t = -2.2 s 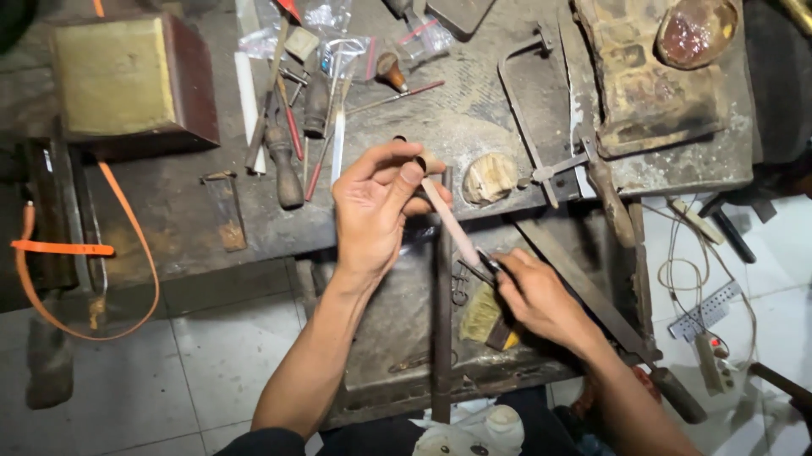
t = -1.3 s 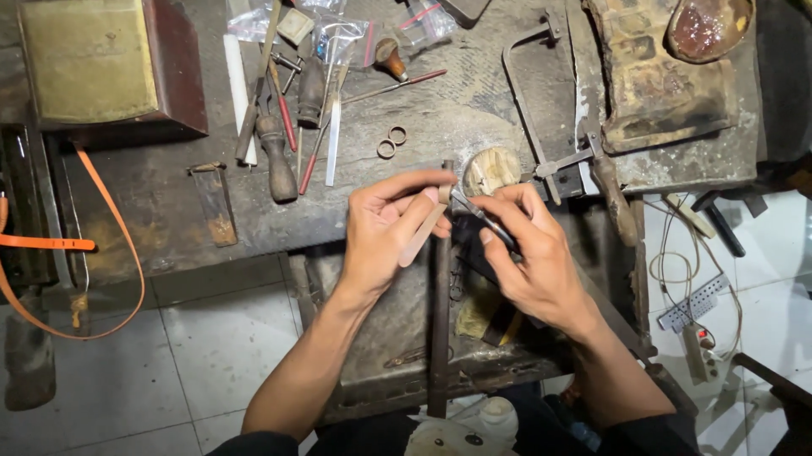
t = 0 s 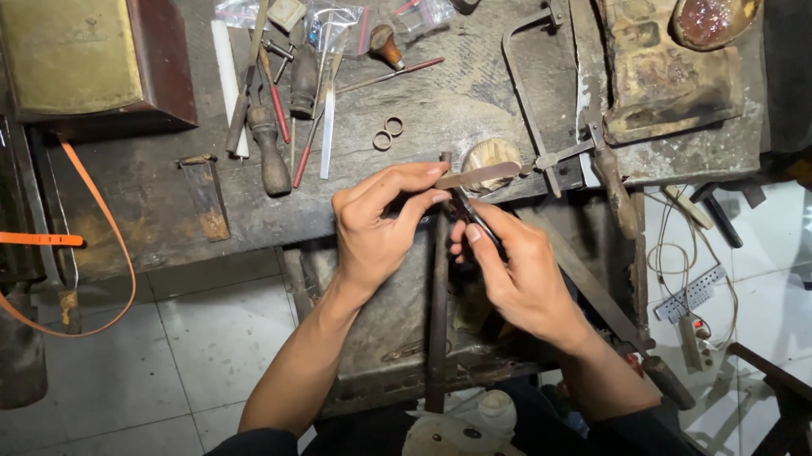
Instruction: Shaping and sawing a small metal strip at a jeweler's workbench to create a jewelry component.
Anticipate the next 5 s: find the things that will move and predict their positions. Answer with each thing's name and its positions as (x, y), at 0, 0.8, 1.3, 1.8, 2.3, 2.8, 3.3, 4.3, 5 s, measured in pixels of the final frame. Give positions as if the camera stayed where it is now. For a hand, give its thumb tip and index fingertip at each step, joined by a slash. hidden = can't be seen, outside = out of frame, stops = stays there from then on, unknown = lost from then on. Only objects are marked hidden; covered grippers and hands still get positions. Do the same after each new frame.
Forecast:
copper metal strip: (477, 176) (530, 184) (492, 205) (520, 186) (528, 193) (532, 199) (529, 202) (473, 211) (460, 208)
black-handled pliers: (475, 220) (485, 224) (506, 234) (544, 213) (541, 216) hidden hidden (552, 199) (531, 218)
left hand: (448, 187)/(442, 177) (472, 212)/(458, 177) (480, 260)/(466, 183) (527, 191)/(534, 172) (538, 188)/(549, 181) (540, 193)/(551, 184) (540, 195)/(551, 188) (428, 248)/(462, 243) (443, 206)/(451, 202)
right hand: (471, 222)/(452, 227) (491, 218)/(473, 250) (490, 220)/(489, 240) (540, 209)/(549, 230) (535, 208)/(539, 232) (530, 209)/(527, 232) (527, 213)/(520, 224) (497, 205)/(508, 196) (473, 217)/(492, 209)

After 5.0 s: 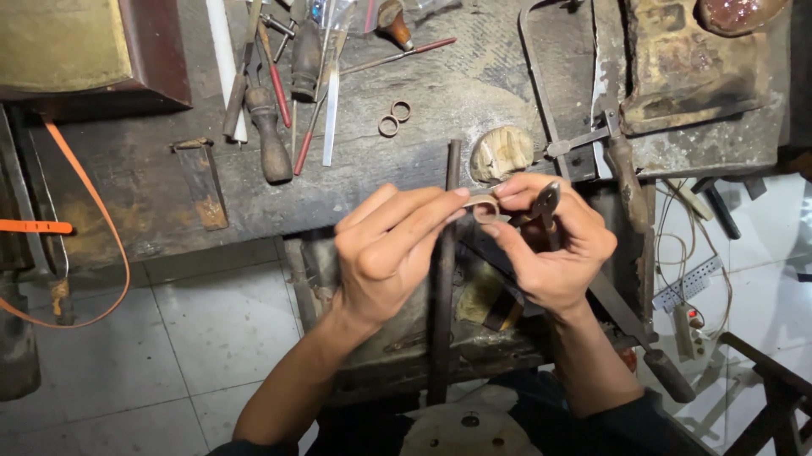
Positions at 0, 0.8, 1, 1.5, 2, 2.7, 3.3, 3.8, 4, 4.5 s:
copper metal strip: (472, 203) (482, 220) (485, 222) (493, 239) (497, 260) (470, 238) (488, 221) (464, 219) (464, 222) (478, 228)
black-handled pliers: (547, 214) (519, 252) (521, 251) (518, 269) (514, 278) (511, 254) (501, 264) stops
left hand: (455, 201)/(465, 197) (478, 213)/(481, 210) (481, 216)/(484, 214) (500, 257)/(494, 219) (499, 254)/(493, 237) (486, 245)/(474, 218) (450, 273)/(454, 254) (433, 291)/(451, 223) (430, 290)/(454, 211) (438, 285)/(462, 222)
right hand: (485, 212)/(505, 203) (490, 243)/(484, 232) (493, 247)/(486, 235) (477, 274)/(491, 270) (480, 267)/(499, 276) (505, 264)/(507, 220) (421, 437)/(363, 362) (429, 451)/(331, 378) (445, 427)/(335, 383) (450, 403)/(344, 345)

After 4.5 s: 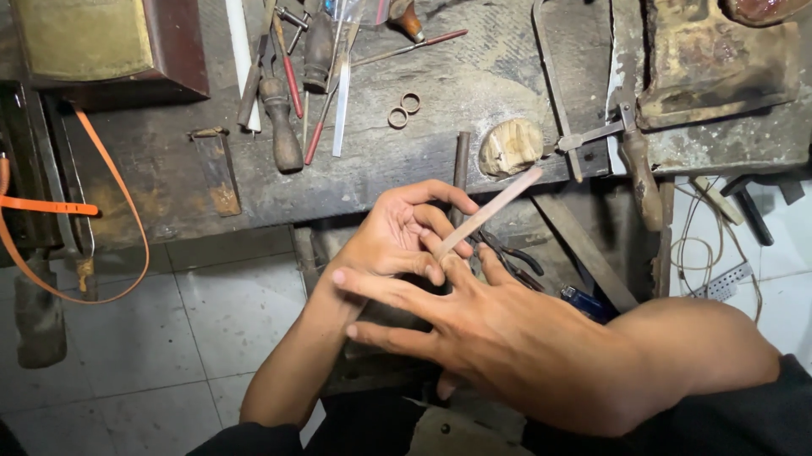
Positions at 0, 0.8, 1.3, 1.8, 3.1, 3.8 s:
copper metal strip: (483, 215) (478, 224) (476, 224) (468, 209) (422, 249) (398, 247)
left hand: (441, 270)/(469, 210) (422, 263)/(460, 229) (422, 261)/(460, 228) (425, 250)/(452, 216) (458, 226)/(448, 220) (437, 257)/(445, 239)
right hand: (450, 389)/(346, 324) (430, 389)/(343, 322) (424, 384)/(336, 305) (425, 345)/(357, 290) (476, 217)/(489, 204) (433, 386)/(378, 315)

